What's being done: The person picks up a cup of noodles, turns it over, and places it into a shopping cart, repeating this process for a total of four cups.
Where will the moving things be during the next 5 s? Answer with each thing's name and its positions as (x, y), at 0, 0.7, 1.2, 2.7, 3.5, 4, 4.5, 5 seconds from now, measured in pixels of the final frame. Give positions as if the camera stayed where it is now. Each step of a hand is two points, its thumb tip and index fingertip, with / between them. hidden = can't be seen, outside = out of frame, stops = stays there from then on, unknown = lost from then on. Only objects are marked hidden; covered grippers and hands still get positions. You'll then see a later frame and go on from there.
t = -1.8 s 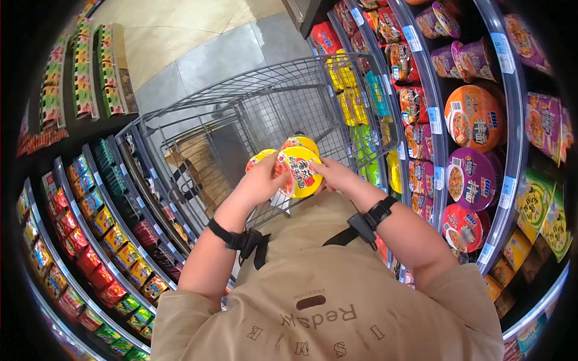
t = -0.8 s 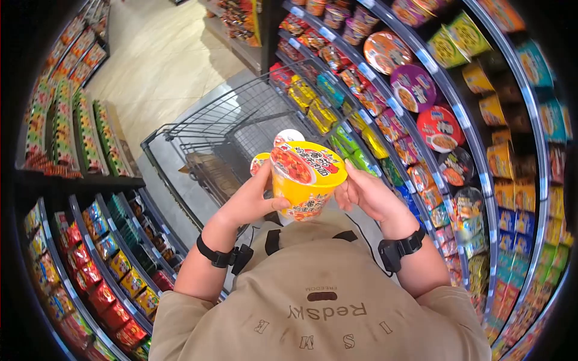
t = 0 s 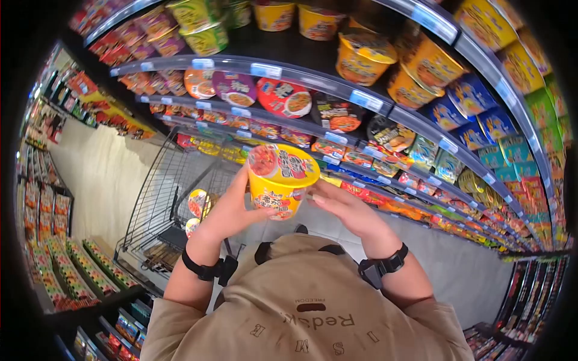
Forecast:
yellow tomato noodle cup: (281, 180) (288, 91) (267, 24) (252, 32) stops
left hand: (274, 215)/(259, 160) (281, 134)/(261, 87) (255, 50)/(244, 20) (209, 133)/(210, 133) (140, 266)/(142, 268) (129, 294)/(126, 290) (148, 264)/(144, 258) (182, 234)/(179, 231)
right hand: (316, 196)/(301, 180) (326, 135)/(319, 100) (285, 51)/(296, 29) (347, 153)/(340, 153) (257, 199)/(262, 208) (166, 234)/(168, 237) (169, 226)/(173, 228) (187, 229)/(192, 232)

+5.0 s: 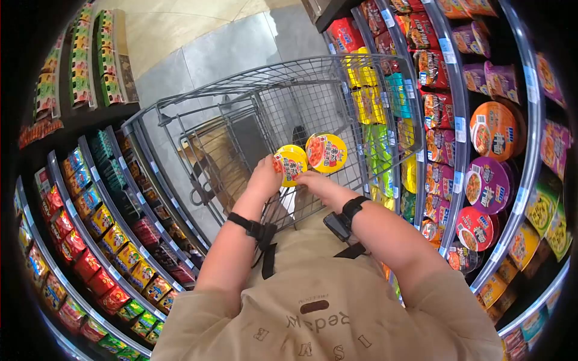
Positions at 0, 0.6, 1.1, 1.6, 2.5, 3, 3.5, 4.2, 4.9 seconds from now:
yellow tomato noodle cup: (290, 165) (284, 178) (314, 240) (405, 308) (478, 313) (503, 279) (507, 268) stops
left hand: (279, 171)/(273, 156) (267, 179)/(256, 159) (277, 285)/(284, 235) (381, 340)/(428, 308) (463, 335)/(494, 304) (486, 291)/(509, 276) (495, 278)/(514, 263) (497, 271)/(514, 266) (453, 282)/(470, 274)
right hand: (295, 178)/(292, 180) (297, 181)/(297, 183) (364, 247)/(355, 249) (437, 324)/(431, 327) (461, 341)/(475, 318) (480, 315)/(496, 297) (488, 298)/(503, 285) (481, 301)/(496, 286) (448, 309)/(452, 295)

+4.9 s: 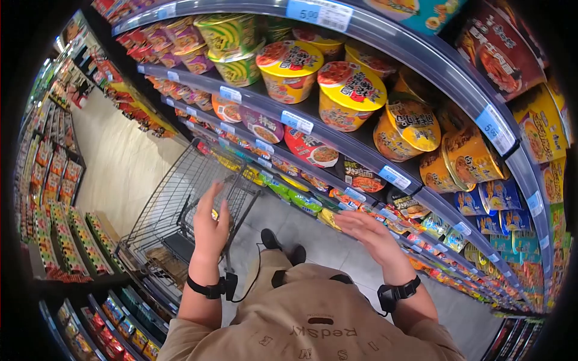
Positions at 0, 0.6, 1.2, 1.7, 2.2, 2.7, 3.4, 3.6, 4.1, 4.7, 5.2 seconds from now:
yellow tomato noodle cup: (207, 219) (207, 219) (207, 219) (207, 219) (207, 219) (207, 219) (207, 219) (207, 219) (204, 219) (192, 201) (277, 206)
left hand: (225, 204)/(217, 181) (186, 237)/(176, 217) (152, 252)/(140, 235) (140, 252)/(129, 235) (138, 251)/(127, 234) (141, 236)/(132, 221) (185, 242)/(180, 236) (195, 233)/(194, 231) (196, 227)/(197, 226) (176, 221)/(170, 201) (252, 245)/(242, 190)
right hand: (354, 230)/(343, 212) (331, 219)/(317, 208) (294, 227)/(283, 217) (269, 256)/(262, 243) (261, 250)/(255, 237) (263, 207)/(255, 199) (199, 206)/(202, 205) (205, 209)/(210, 211) (205, 215)/(211, 216) (208, 195)/(212, 192) (321, 189)/(307, 188)

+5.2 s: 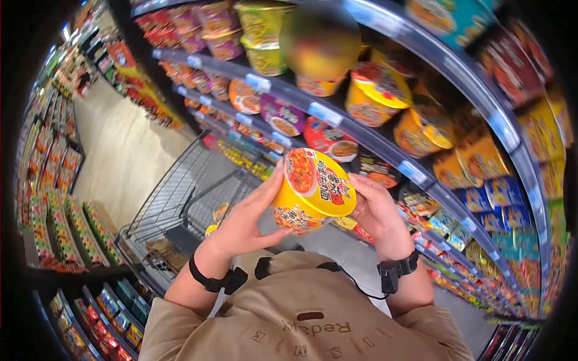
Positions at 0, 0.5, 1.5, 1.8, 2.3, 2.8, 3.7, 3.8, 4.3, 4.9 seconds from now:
yellow tomato noodle cup: (312, 190) (379, 179) (324, 39) (322, 42) (325, 38) stops
left hand: (284, 229)/(284, 170) (352, 223)/(340, 142) (324, 62)/(300, 19) (320, 61)/(305, 25) (308, 75)/(294, 29) (257, 159)/(250, 121) (126, 257)/(113, 244) (122, 267)/(110, 254) (133, 271)/(124, 261) (203, 226)/(203, 225)
right hand: (353, 175)/(339, 175) (423, 202)/(405, 176) (371, 68)/(368, 43) (365, 71)/(363, 50) (399, 88)/(392, 59) (401, 188)/(386, 169) (190, 232)/(181, 226) (169, 237)/(163, 233) (160, 235)/(159, 235) (215, 200)/(221, 204)

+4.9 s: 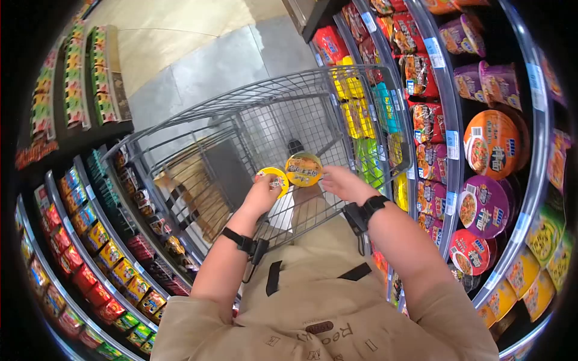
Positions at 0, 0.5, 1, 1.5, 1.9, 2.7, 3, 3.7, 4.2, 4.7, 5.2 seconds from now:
golden beef noodle cup: (304, 169) (303, 167) (291, 185) (272, 327) outside outside outside (487, 347) (490, 338) stops
left hand: (280, 189)/(275, 179) (294, 174)/(290, 167) (265, 197)/(266, 178) (248, 348)/(233, 348) outside outside/(456, 360) outside (471, 350)/(501, 341) (484, 336)/(506, 327) (483, 335)/(507, 338) (452, 350)/(476, 358)
right hand: (321, 169)/(320, 170) (314, 166)/(313, 168) (308, 177)/(306, 173) (318, 314)/(298, 305) outside outside/(437, 360) outside outside/(481, 351) (468, 358)/(485, 346) outside/(468, 352) (435, 358)/(444, 349)

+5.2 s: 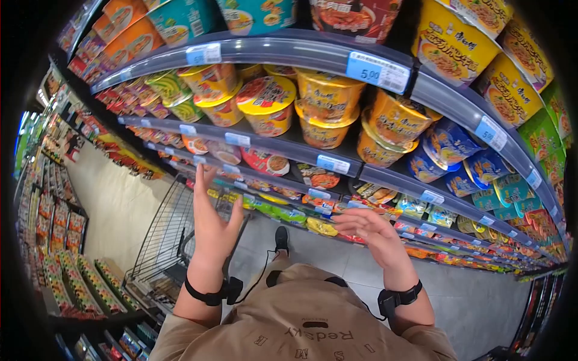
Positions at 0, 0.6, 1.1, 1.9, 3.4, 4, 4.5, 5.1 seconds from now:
yellow tomato noodle cup: hidden (210, 268) (210, 268) (210, 268) (162, 268) (142, 281) (175, 271) (263, 215)
left hand: (234, 201)/(199, 164) (159, 261)/(136, 239) (118, 301)/(106, 291) (142, 278)/(136, 271) (151, 277)/(146, 265) (142, 303)/(124, 267) (169, 283)/(156, 243) (265, 256)/(223, 190)
right hand: (360, 230)/(346, 209) (276, 235)/(267, 226) (151, 270)/(150, 266) (154, 250)/(156, 252) (169, 259)/(176, 260) (154, 277)/(161, 281) (195, 286)/(199, 269) (309, 267)/(305, 216)

